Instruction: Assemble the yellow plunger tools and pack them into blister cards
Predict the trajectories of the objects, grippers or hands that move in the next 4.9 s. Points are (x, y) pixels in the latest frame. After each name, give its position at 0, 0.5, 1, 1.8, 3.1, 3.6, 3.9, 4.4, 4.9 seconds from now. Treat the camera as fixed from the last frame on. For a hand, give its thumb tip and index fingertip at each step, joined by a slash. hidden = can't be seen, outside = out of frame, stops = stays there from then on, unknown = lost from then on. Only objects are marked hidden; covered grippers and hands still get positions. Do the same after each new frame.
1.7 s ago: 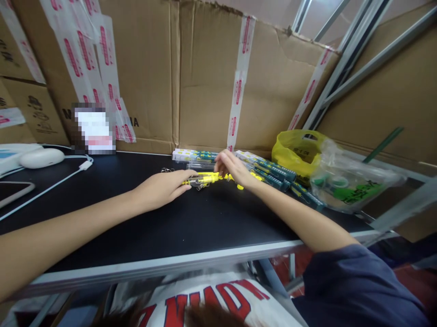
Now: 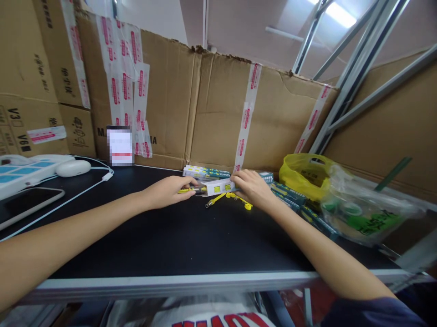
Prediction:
white and teal blister card: (232, 185) (230, 199) (236, 194) (233, 197) (231, 199) stops
yellow plunger tool: (191, 190) (191, 199) (194, 192) (196, 194) (201, 192) (201, 190) (202, 187) hidden hidden
left hand: (195, 193)/(197, 187) (197, 202)/(204, 188) (188, 194)/(189, 186) (196, 189)/(192, 189) (197, 182)/(195, 185) (201, 193)/(199, 183) (198, 193)/(196, 182) (200, 195)/(200, 195) (197, 191)/(198, 186)
right hand: (233, 189)/(231, 181) (220, 206)/(215, 195) (225, 198)/(222, 189) (221, 200)/(219, 191) (218, 204)/(217, 191) stops

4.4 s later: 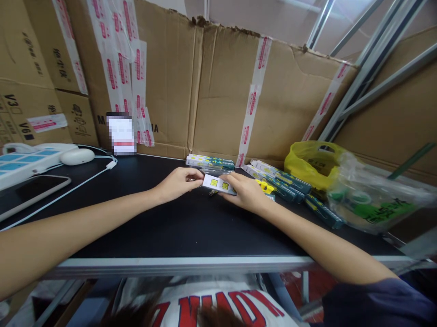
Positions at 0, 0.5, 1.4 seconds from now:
left hand: (205, 183)/(204, 183) (202, 179)/(202, 175) (205, 185)/(200, 185)

